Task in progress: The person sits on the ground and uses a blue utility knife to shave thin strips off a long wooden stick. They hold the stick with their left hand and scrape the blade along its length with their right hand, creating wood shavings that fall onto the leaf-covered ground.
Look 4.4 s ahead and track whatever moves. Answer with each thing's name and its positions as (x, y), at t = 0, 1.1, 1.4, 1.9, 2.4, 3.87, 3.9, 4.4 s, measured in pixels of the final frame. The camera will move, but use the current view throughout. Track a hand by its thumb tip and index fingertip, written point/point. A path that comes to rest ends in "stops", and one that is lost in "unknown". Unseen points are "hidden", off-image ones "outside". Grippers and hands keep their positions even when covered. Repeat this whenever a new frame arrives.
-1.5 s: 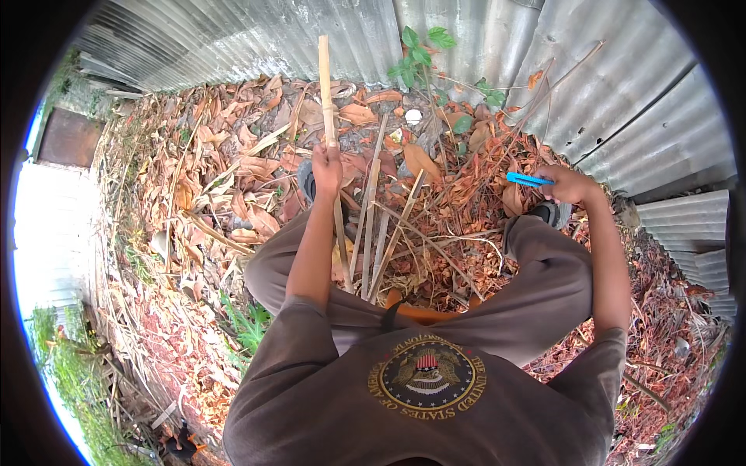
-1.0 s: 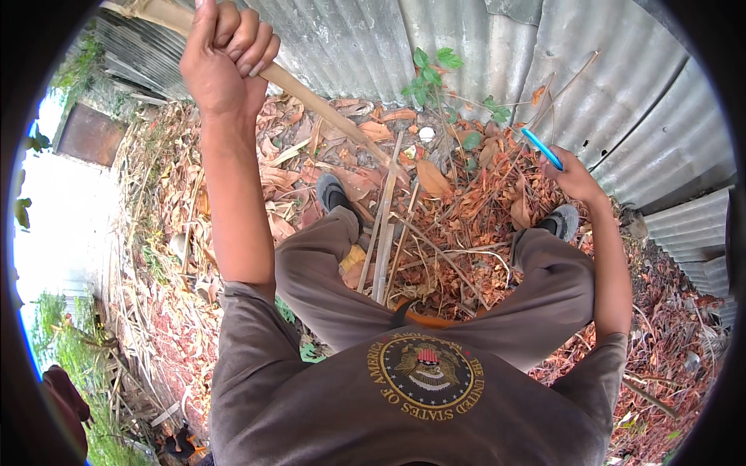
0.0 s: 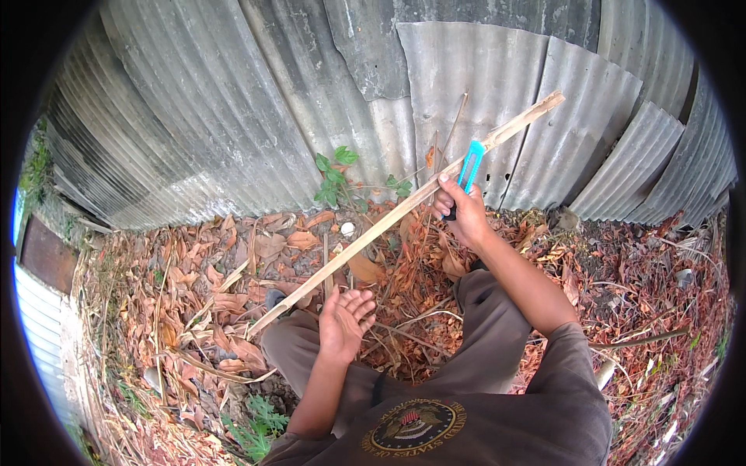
long flat wooden stick: (396, 213) (350, 182) (347, 193) (328, 231) (322, 239) (365, 257) (364, 256) (360, 263)
blue utility knife: (469, 175) (455, 175) (446, 168) (429, 166) (421, 181) (408, 189) (408, 191) (409, 214)
left hand: (330, 289)/(357, 297) (336, 212)/(335, 238) (342, 221)/(346, 244) (327, 238)/(338, 251) (322, 249)/(335, 262) (352, 274)/(355, 300) stops
right hand: (442, 176)/(448, 190) (453, 190)/(447, 169) (455, 190)/(445, 167) (445, 181)/(437, 177) (444, 199)/(428, 189) (411, 200)/(412, 203) (411, 201)/(413, 204) (402, 223)/(418, 214)

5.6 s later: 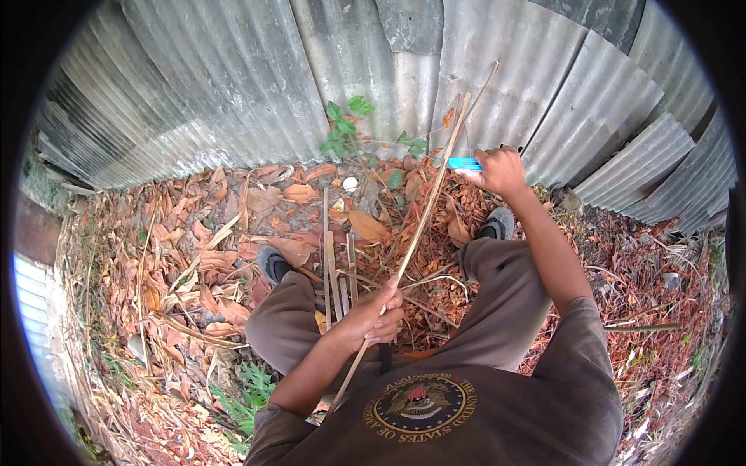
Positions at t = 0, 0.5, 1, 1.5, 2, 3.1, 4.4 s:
long flat wooden stick: (410, 249) (396, 251) (423, 237) (404, 255) (432, 247) (392, 231) (394, 244)
blue utility knife: (470, 164) (459, 167) (467, 144) (507, 137) (506, 142) (435, 189) (452, 170)
left hand: (390, 278)/(389, 308) (383, 270)/(381, 299) (397, 291)/(393, 315) (390, 312)/(385, 335) (404, 312)/(398, 318) (399, 207)/(407, 225) (405, 238)/(398, 247)
right hand: (458, 174)/(482, 164) (455, 153)/(471, 186) (449, 151)/(451, 146) (495, 143)/(497, 154) (494, 128)/(481, 136) (421, 200)/(446, 193) (438, 178)/(467, 172)

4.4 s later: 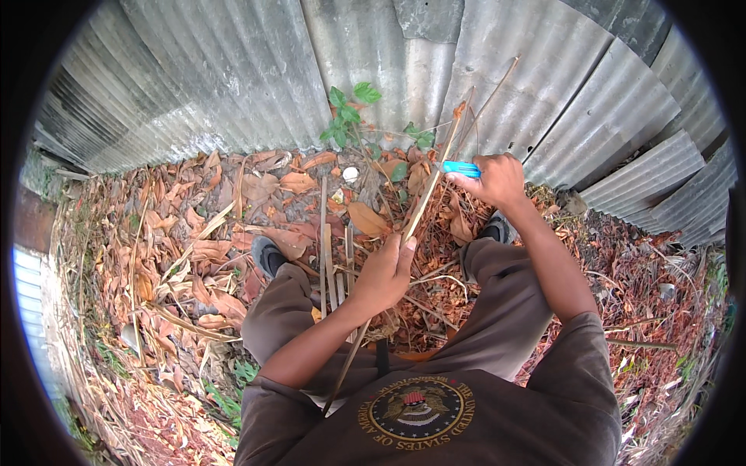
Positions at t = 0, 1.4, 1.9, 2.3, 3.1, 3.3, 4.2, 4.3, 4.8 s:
long flat wooden stick: (400, 249) (390, 244) (390, 242) (393, 252) (402, 269) (382, 258) (386, 246) (387, 246) (390, 252)
blue utility knife: (465, 170) (436, 196) (432, 194) (451, 169) (523, 143) (510, 153) (434, 196) (434, 193) (447, 170)
left hand: (412, 244)/(404, 251) (407, 219)/(410, 238) (404, 228)/(396, 236) (408, 242)/(398, 251) (415, 266)/(408, 276) (398, 236)/(401, 259) (402, 235)/(394, 242) (401, 235)/(394, 242) (405, 238)/(398, 249)
right hand: (450, 178)/(480, 173) (417, 209)/(440, 193) (413, 208)/(442, 187) (433, 177)/(457, 168) (510, 129)/(524, 152) (491, 140)/(507, 162) (415, 208)/(445, 195) (414, 204)/(442, 188) (429, 176)/(457, 166)

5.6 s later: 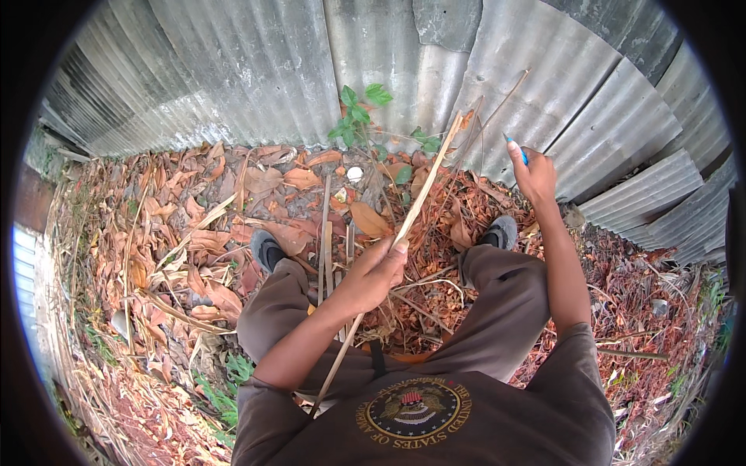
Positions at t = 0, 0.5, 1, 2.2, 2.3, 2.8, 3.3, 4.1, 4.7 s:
long flat wooden stick: (390, 256) (403, 239) (403, 241) (394, 247) (393, 247) (397, 251) (415, 273) (396, 241) (397, 245)
blue utility knife: (520, 153) (440, 198) (430, 208) (431, 204) (430, 202) (440, 181) (534, 149) (433, 205) (437, 183)
left hand: (404, 241)/(404, 263) (402, 235)/(406, 266) (405, 240)/(418, 252) (402, 249)/(403, 245) (402, 249)/(403, 246) (409, 250)/(407, 249) (424, 279)/(429, 277) (403, 246)/(407, 242) (404, 253)/(405, 249)
right hand: (509, 143)/(518, 164) (422, 210)/(451, 202) (415, 223)/(445, 209) (416, 218)/(447, 206) (415, 215)/(445, 201) (425, 192)/(452, 176) (524, 129)/(529, 151) (414, 218)/(448, 208) (420, 194)/(452, 186)

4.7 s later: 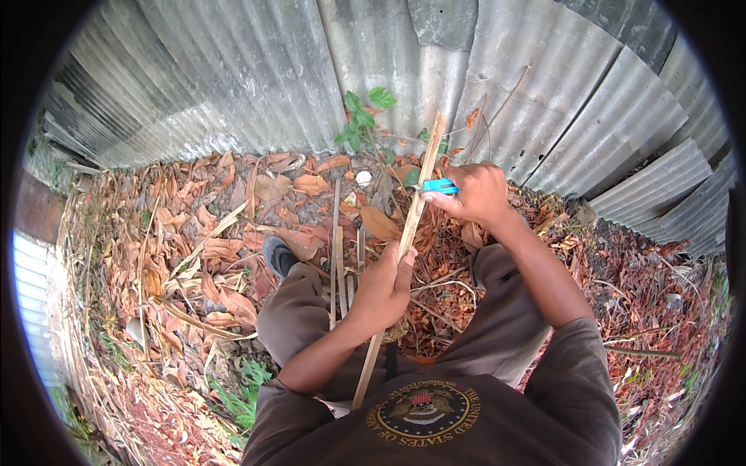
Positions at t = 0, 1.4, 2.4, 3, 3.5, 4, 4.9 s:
long flat wooden stick: (403, 250) (397, 246) (403, 236) (427, 271) (393, 247) (397, 246) (419, 258)
blue utility knife: (442, 186) (506, 131) (442, 203) (521, 133) (448, 202) (437, 206) (487, 138)
left hand: (410, 259)/(411, 254) (404, 259)/(411, 255) (420, 237)/(410, 246) (438, 274)/(427, 287) (406, 232)/(407, 257) (412, 240)/(409, 261) (430, 259)/(428, 274)
right hand: (425, 198)/(457, 189) (502, 130)/(509, 148) (424, 217)/(457, 203) (505, 118)/(519, 143) (426, 213)/(456, 207) (417, 222)/(447, 206) (465, 144)/(491, 147)

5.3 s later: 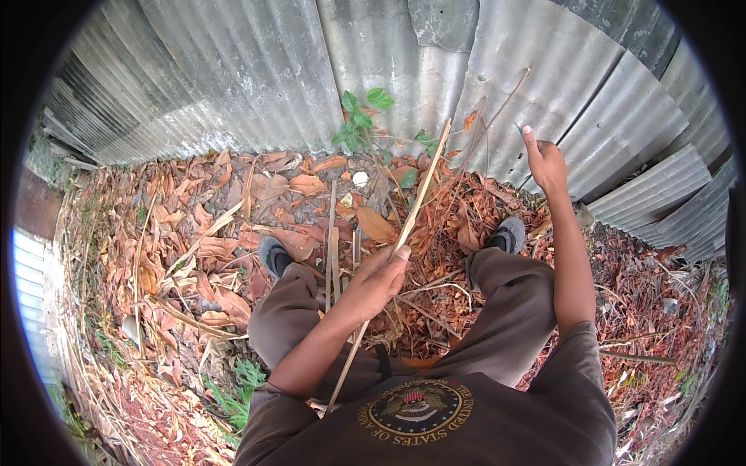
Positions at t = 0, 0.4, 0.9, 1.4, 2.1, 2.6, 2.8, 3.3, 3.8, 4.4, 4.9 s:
long flat wooden stick: (396, 254) (395, 244) (395, 244) (402, 251) (404, 261) (396, 248) (395, 250) (409, 268) (399, 256) (398, 249) (409, 259)
blue utility knife: (526, 137) (440, 208) (435, 208) (452, 176) (506, 148) (436, 209) (436, 211) (486, 148) (479, 178) (441, 203) (518, 142)
left hand: (406, 251)/(402, 274) (413, 244)/(415, 254) (398, 242)/(401, 261) (409, 255)/(408, 263) (402, 258)/(413, 284) (392, 241)/(408, 268) (395, 246)/(406, 271) (410, 263)/(415, 289) (401, 248)/(410, 271) (405, 254)/(406, 266) (408, 264)/(414, 287)
right hand: (523, 129)/(531, 157) (420, 221)/(452, 212) (414, 223)/(449, 210) (431, 190)/(457, 172) (499, 143)/(512, 169) (416, 224)/(448, 214) (416, 228)/(450, 214) (467, 143)/(493, 153) (456, 180)/(481, 191) (420, 217)/(453, 204) (507, 131)/(517, 160)

